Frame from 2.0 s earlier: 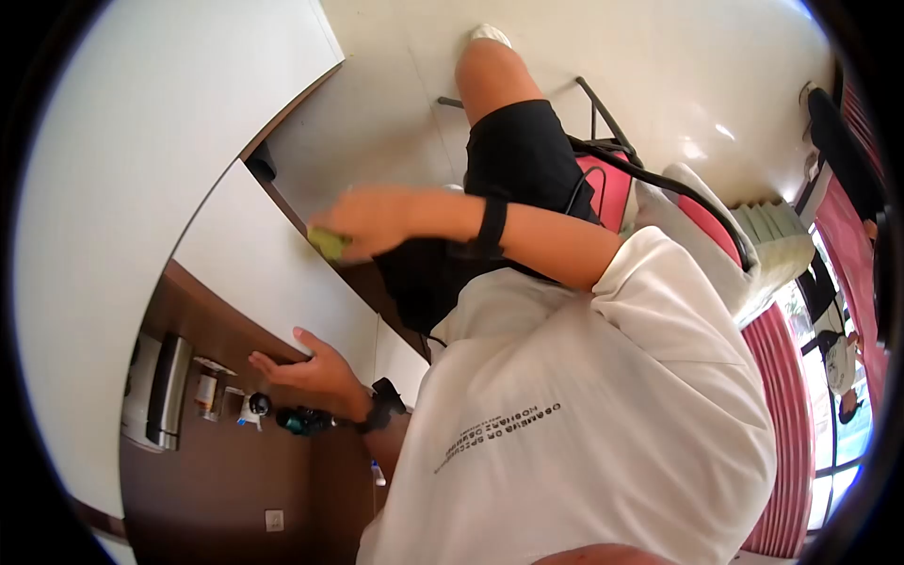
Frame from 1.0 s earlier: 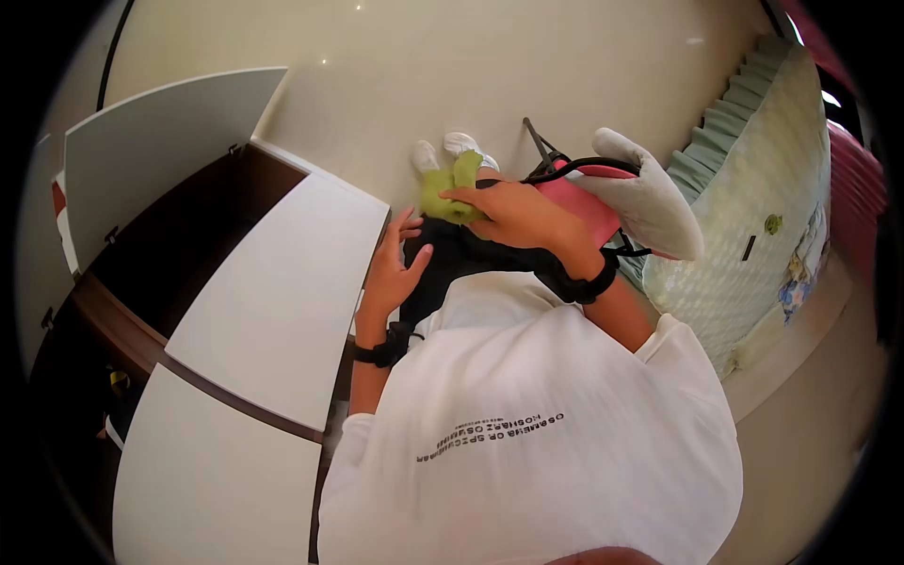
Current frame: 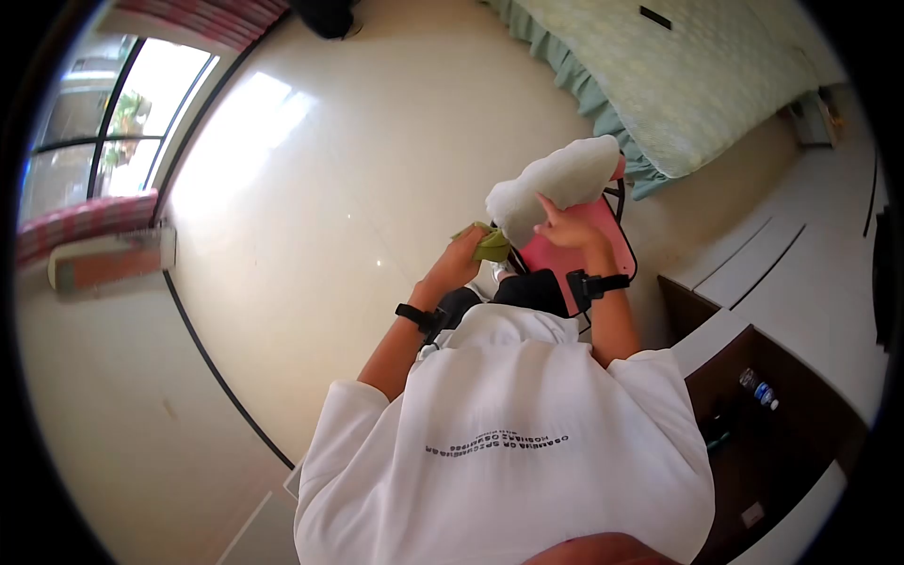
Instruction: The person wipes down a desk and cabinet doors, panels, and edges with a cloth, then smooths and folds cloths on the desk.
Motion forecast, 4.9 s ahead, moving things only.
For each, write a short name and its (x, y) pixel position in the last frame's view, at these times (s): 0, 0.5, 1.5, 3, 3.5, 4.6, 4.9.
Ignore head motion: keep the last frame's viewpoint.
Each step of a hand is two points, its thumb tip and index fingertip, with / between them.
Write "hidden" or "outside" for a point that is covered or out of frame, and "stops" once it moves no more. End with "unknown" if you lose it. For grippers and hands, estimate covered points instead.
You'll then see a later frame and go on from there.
green cleaning cloth: (489, 244) (496, 209) (506, 211) (505, 203) (494, 232) (490, 221) (511, 215)
white towel: (551, 184) (569, 179) (582, 175) (568, 173) (572, 163) (561, 173) (561, 173)
left hand: (480, 254)/(491, 237) (503, 196)/(525, 197) (518, 190)/(507, 181) (500, 194)/(489, 168) (486, 243)/(476, 242) (490, 234)/(494, 222) (501, 224)/(508, 207)
right hand: (538, 232)/(539, 197) (504, 228)/(515, 215) (530, 192)/(539, 179) (528, 187)/(520, 167) (529, 188)/(524, 167) (505, 247)/(507, 226) (504, 229)/(519, 210)

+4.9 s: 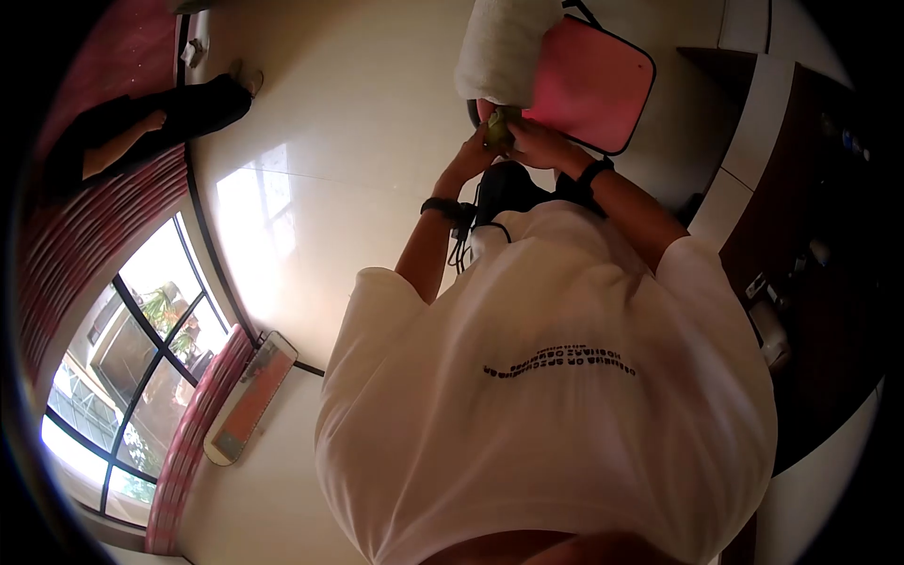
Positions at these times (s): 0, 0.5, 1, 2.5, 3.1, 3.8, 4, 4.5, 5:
green cleaning cloth: (499, 129) (492, 140) (517, 147) (715, 266) (737, 242) (733, 223) (730, 214) (748, 198) (773, 171)
white towel: (504, 48) (504, 48) (529, 43) (485, 22) stops
left hand: (498, 141)/(490, 118) (471, 129)/(473, 122) (498, 87)/(453, 55) (735, 262)/(750, 255) (719, 244)/(740, 227) (726, 251)/(744, 239) (728, 251)/(746, 239) (739, 227)/(752, 213) (755, 190)/(769, 192)
right hand: (502, 152)/(500, 122) (492, 144)/(492, 131) (521, 161)/(532, 157) (723, 231)/(729, 221) (732, 219)/(737, 216) (723, 241)/(720, 242) (713, 234)/(714, 230) (735, 222)/(737, 215) (763, 201)/(755, 199)

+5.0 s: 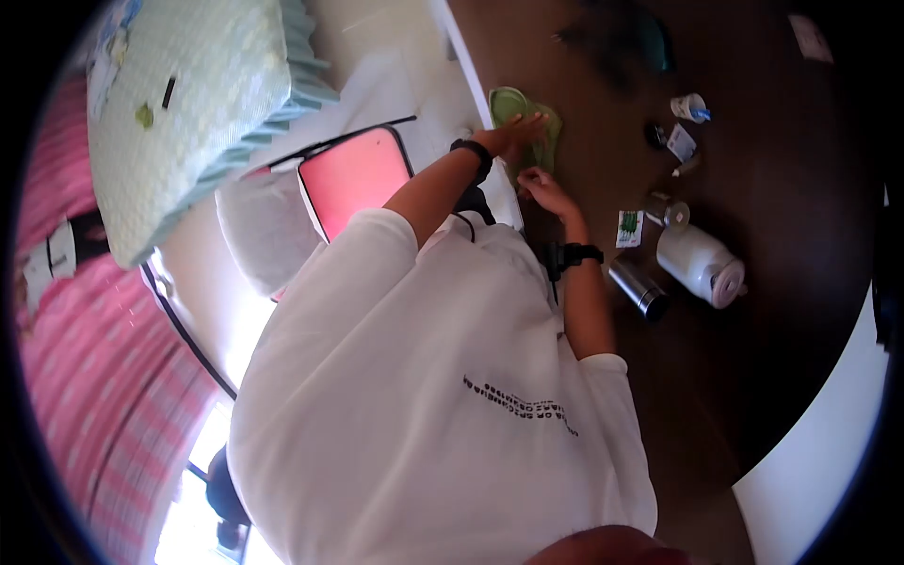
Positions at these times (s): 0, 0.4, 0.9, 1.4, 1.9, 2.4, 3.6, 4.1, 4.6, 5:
green cleaning cloth: (525, 121) (546, 165) (489, 66) (533, 118) (498, 65) (560, 201) (550, 238) (534, 204) (547, 269) (554, 199)
left hand: (515, 166)/(542, 145) (534, 181)/(554, 181) (482, 58)/(491, 41) (502, 142)/(537, 150) (489, 74)/(490, 36) (524, 217)/(562, 229) (540, 168)/(551, 177) (528, 165)/(562, 180) (516, 144)/(560, 153) (487, 109)/(549, 110)
right hand: (517, 176)/(517, 177) (557, 211)/(570, 215) (543, 220)/(566, 222) (538, 221)/(561, 223) (543, 215)/(562, 219) (519, 261)/(550, 241) (543, 274)/(540, 276) (515, 192)/(535, 198) (528, 247)/(535, 255) (516, 190)/(535, 190)

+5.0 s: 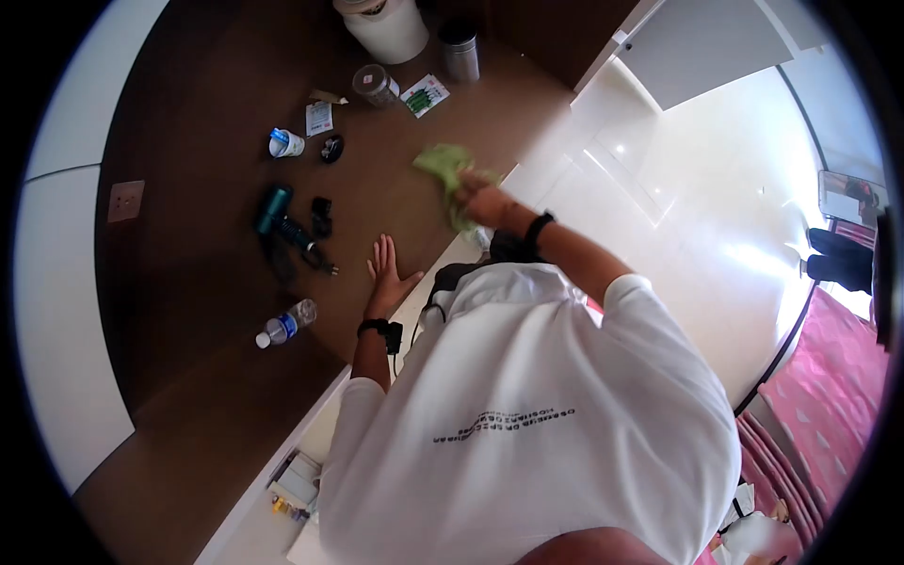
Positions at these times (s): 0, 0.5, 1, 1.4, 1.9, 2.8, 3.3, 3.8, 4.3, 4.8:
green cleaning cloth: (451, 175) (497, 135) (435, 205) (385, 276) (384, 295) (392, 295) (386, 301) (387, 283) (420, 233) (422, 233)
left hand: (423, 278)/(388, 238) (418, 298)/(383, 261) (401, 302)/(375, 265) (402, 299)/(382, 265) (392, 311)/(372, 286) (380, 322)/(378, 309) (392, 329)/(380, 310) (391, 319)/(368, 294) (423, 278)/(406, 244) (425, 281)/(409, 242)
right hand: (468, 210)/(457, 194) (484, 174)/(479, 157) (447, 246)/(435, 238) (410, 296)/(395, 289) (411, 315)/(393, 297) (401, 307)/(405, 275) (406, 307)/(397, 287) (422, 298)/(413, 272) (443, 246)/(437, 231) (444, 224)/(445, 213)

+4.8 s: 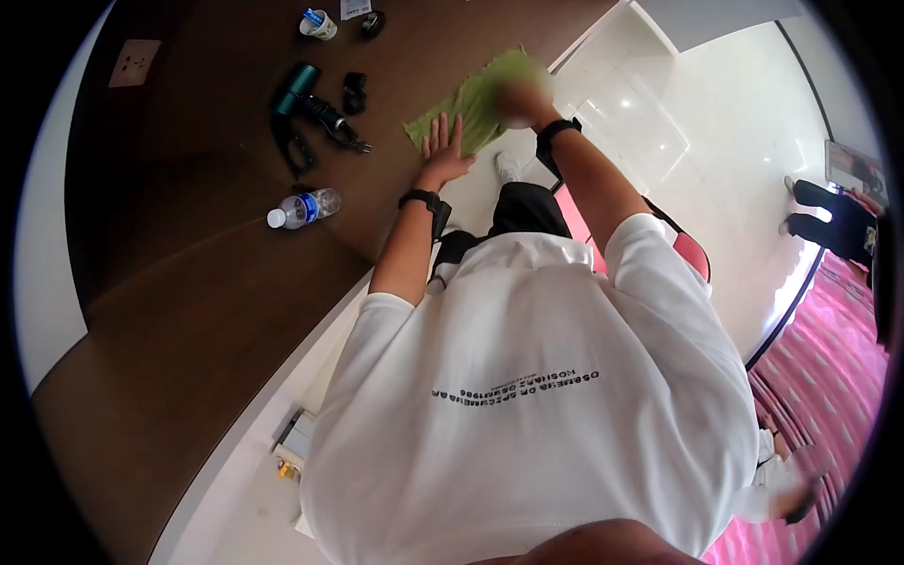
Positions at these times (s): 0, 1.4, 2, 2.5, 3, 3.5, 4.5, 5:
green cleaning cloth: (473, 105) (406, 203) (373, 267) (309, 351) (308, 350) (313, 342) (307, 345) (356, 293)
left hand: (475, 158)/(458, 114) (395, 297)/(399, 272) (393, 302)/(384, 285) (327, 353)/(337, 323) (291, 381)/(317, 332) (295, 367)/(315, 322) (257, 451)/(243, 466) (230, 500)/(222, 508)
right hand: (498, 96)/(499, 86) (404, 226)/(406, 220) (385, 274)/(380, 268) (312, 370)/(298, 341) (333, 376)/(311, 352) (324, 365)/(309, 347) (223, 427)/(203, 387) (356, 293)/(350, 280)

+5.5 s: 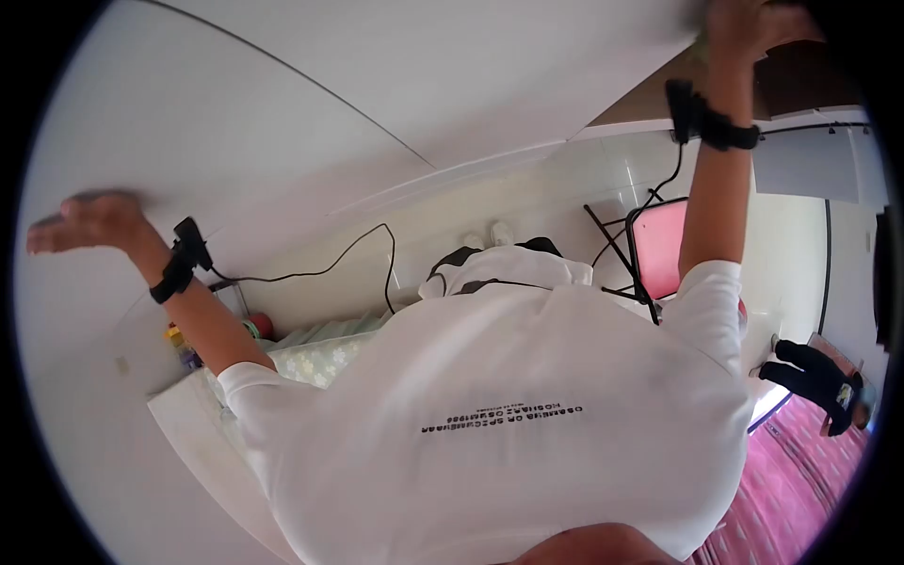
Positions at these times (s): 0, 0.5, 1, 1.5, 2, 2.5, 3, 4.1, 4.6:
green cleaning cloth: (702, 35) outside hidden (187, 176) hidden (212, 130) (237, 179) (380, 161) (228, 246)
white lower cabinet door: (290, 184) (290, 184) (290, 184) (290, 184) (290, 184) (290, 184) (290, 184) (212, 254) (243, 253)
left hand: (86, 173)/(43, 209) (319, 164)/(342, 135) (84, 235)/(76, 224) unknown

